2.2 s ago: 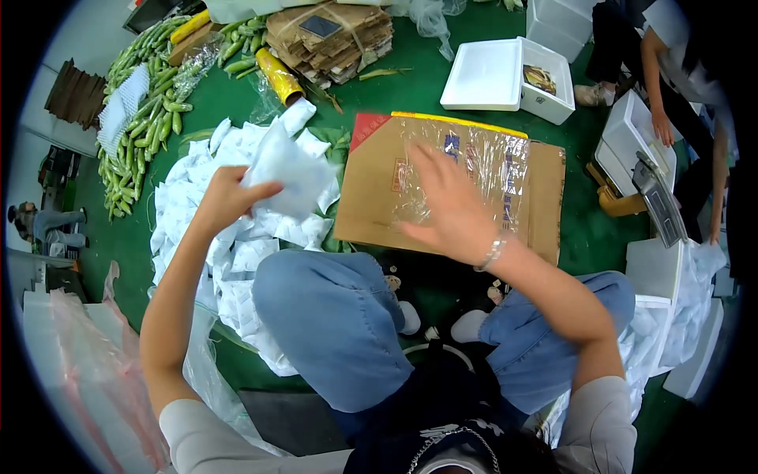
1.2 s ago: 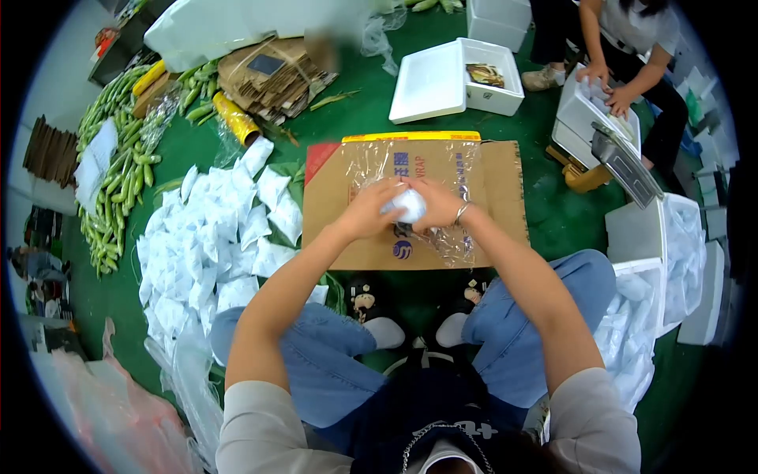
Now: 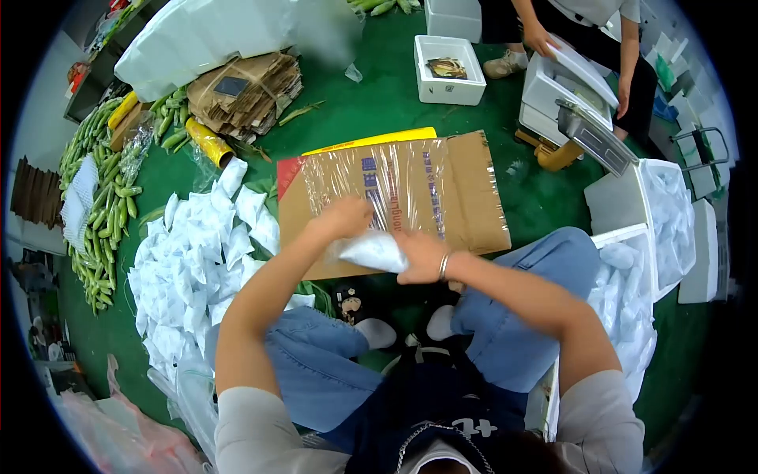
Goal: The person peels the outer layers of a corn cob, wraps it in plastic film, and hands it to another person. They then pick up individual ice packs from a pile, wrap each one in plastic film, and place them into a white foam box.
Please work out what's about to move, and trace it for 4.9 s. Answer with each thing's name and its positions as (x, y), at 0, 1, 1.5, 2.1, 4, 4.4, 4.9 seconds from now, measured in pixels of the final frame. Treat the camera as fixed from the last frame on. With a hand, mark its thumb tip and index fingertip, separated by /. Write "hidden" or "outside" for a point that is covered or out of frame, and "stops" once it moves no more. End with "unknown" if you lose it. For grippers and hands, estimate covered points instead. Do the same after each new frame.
white ice pack: (373, 251) (376, 382) (442, 275) (474, 344) (637, 327) hidden hidden
white ice pack: hidden hidden hidden hidden hidden (200, 199) (237, 201)
left hand: (375, 231)/(365, 226) (412, 367)/(406, 365) (416, 286)/(426, 261) (507, 313)/(490, 308) (184, 242)/(162, 248) (194, 208)/(159, 212) (228, 211)/(208, 191)
right hand: (404, 277)/(399, 241) (364, 231)/(357, 222) (466, 216)/(440, 234) (508, 335)/(507, 326) (621, 319)/(647, 325) (597, 283)/(608, 274) (598, 308)/(613, 298)

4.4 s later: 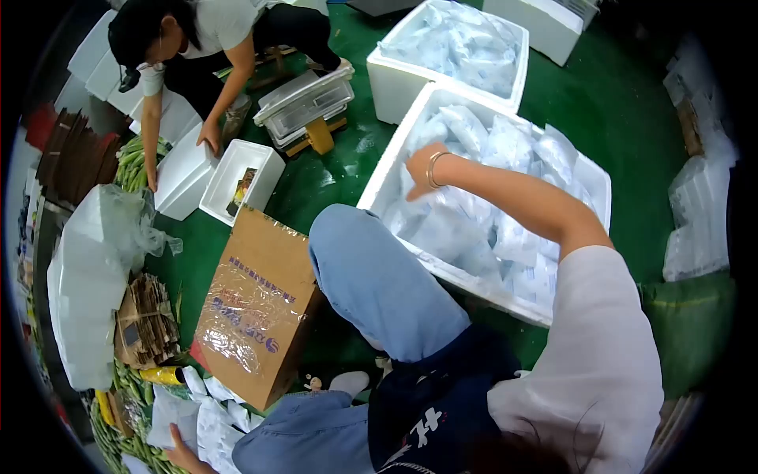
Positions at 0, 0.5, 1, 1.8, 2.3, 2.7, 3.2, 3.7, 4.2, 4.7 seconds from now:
white ice pack: (173, 418) (176, 406) (193, 375) (207, 341) (233, 335) (225, 333) (230, 337) (277, 364) (243, 327) (364, 400)
clear plastic cling film: (240, 318) (240, 318) (240, 318) (240, 318) (222, 324) (220, 310) (227, 303) (239, 330) (222, 321) (227, 322)
left hand: (173, 426)/(168, 442) (175, 415)/(164, 414) (188, 386)/(178, 382) (202, 364)/(220, 363) (221, 378)/(232, 378) (232, 345)/(221, 333) (240, 355)/(223, 346) (259, 344)/(273, 345) (245, 334)/(232, 335) (337, 381)/(359, 385)
right hand: (411, 197)/(420, 173) (427, 217)/(442, 186) (421, 156)/(439, 146) (236, 339)/(200, 314) (258, 330)/(222, 314) (237, 343)/(215, 323) (222, 281)/(227, 277) (300, 351)/(260, 343) (219, 335)/(235, 339) (240, 349)/(239, 344)

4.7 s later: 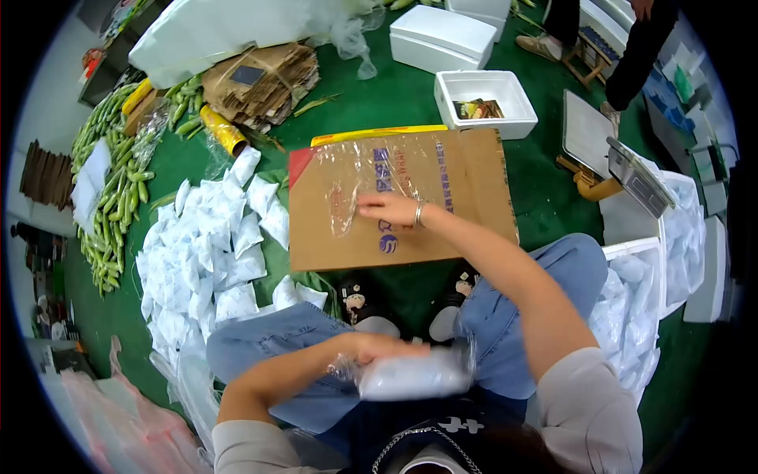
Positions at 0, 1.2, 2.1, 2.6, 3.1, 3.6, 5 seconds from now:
white ice pack: (412, 376) (596, 365) hidden hidden hidden hidden hidden
white ice pack: hidden hidden (278, 290) (280, 291) (335, 180) (365, 173) (365, 243)
clear plastic cling film: (370, 178) (390, 186) (390, 186) (390, 186) (390, 186) (379, 164) (380, 182)
left hand: (419, 342)/(417, 359) (571, 397)/(591, 342) (245, 264)/(231, 259) (299, 301)/(275, 301) (325, 193)/(337, 152) (332, 220)/(325, 229) (371, 216)/(371, 216)
right hand: (364, 215)/(359, 206) (630, 345)/(637, 329) (592, 220)/(587, 203) (402, 259)/(403, 256) (350, 205)/(338, 141) (381, 200)/(383, 158) (401, 249)/(394, 222)

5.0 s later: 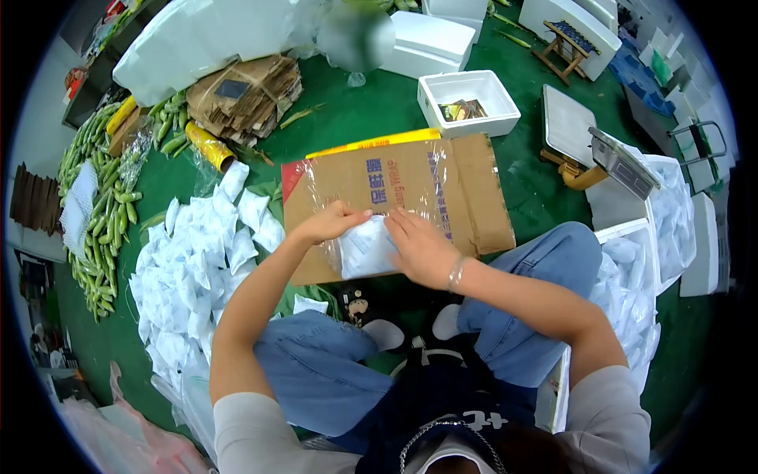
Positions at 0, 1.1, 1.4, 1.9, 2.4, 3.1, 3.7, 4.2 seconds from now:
white ice pack: (367, 248) (401, 329) (396, 296) (464, 244) (638, 339) (636, 350) hidden hidden
white ice pack: (310, 306) (310, 306) (310, 306) hidden hidden hidden hidden (301, 318)
left hand: (369, 221)/(368, 221) (420, 318)/(413, 328) (401, 283)/(413, 301) (406, 233)/(412, 218) (593, 348)/(624, 303) (598, 330)/(619, 297) (324, 167)/(308, 147) (315, 337)/(286, 315)
right hand: (403, 250)/(393, 224) (371, 214)/(363, 194) (409, 241)/(393, 259) (451, 281)/(465, 245) (658, 289)/(632, 307) (658, 322)/(660, 342) (652, 356)/(654, 347) (601, 197)/(595, 189)

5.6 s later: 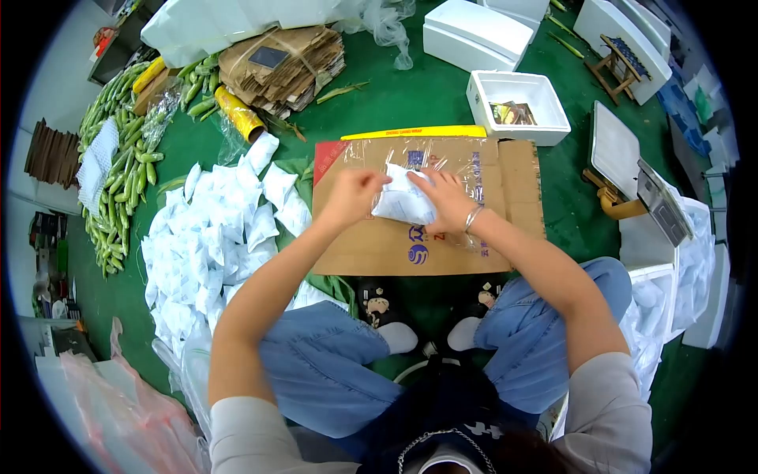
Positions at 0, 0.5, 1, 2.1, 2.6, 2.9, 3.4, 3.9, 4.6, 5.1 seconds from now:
white ice pack: (404, 197) (434, 176) (412, 270) (421, 369) (476, 315) (453, 316) (568, 411) hidden hidden hidden
white ice pack: (313, 296) (313, 296) (313, 296) (313, 296) (313, 296) (313, 296) hidden hidden (330, 289) (297, 194)
clear plastic cling film: (420, 168) (431, 165) (414, 191) (406, 195) (422, 193) stops
left hand: (379, 184)/(385, 180) (408, 191)/(423, 157) (423, 242)/(412, 240) (450, 358)/(447, 370) (457, 306)/(491, 320) (430, 274)/(448, 267) (557, 422)/(571, 382) (367, 299)/(358, 264) (330, 296)/(294, 307) (321, 235)/(268, 195)
right hand: (431, 225)/(414, 173) (466, 228)/(476, 211) (447, 287)/(440, 237) (404, 233)/(397, 220) (523, 254)/(507, 266) (451, 362)/(488, 322) (610, 390)/(622, 370) (641, 388)/(645, 384) (615, 340)/(617, 332) (400, 278)/(413, 207)

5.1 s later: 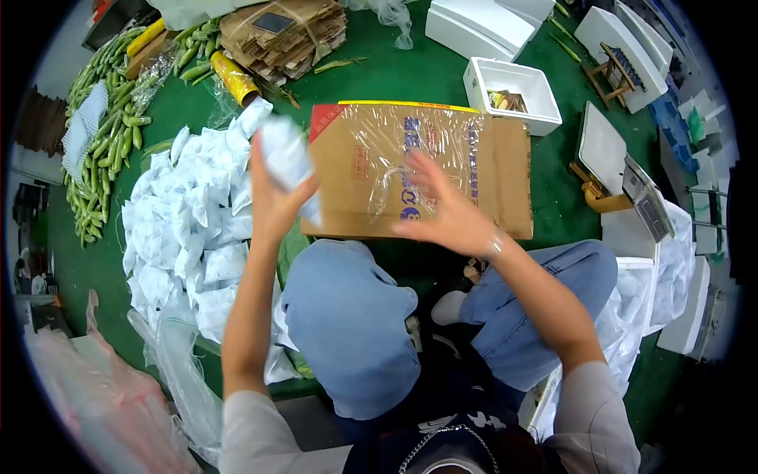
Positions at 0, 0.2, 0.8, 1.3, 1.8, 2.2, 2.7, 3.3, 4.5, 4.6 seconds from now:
white ice pack: (288, 159) (416, 88) (406, 155) (398, 174) (421, 166) (434, 181) (400, 231) (421, 191) (481, 323) (474, 311)
clear plastic cling film: (415, 154) (415, 154) (415, 154) (410, 149) (412, 135) (421, 150) (412, 160) (408, 131) (482, 228) (482, 228)
left hand: (322, 184)/(270, 142) (401, 119)/(377, 80) (347, 207)/(333, 213) (343, 170)/(352, 177) (389, 181)/(420, 147) (405, 204)/(418, 162) (419, 214)/(397, 203) (427, 187)/(405, 174) (475, 330)/(471, 300) (443, 295)/(453, 280)
right hand: (403, 227)/(418, 161) (395, 147)/(417, 93) (423, 197)/(435, 139) (424, 210)/(425, 152) (429, 201)/(461, 166) (470, 150)/(471, 151) (438, 247)/(433, 203) (411, 149)/(405, 167) (526, 275)/(526, 269) (519, 301)/(541, 279)

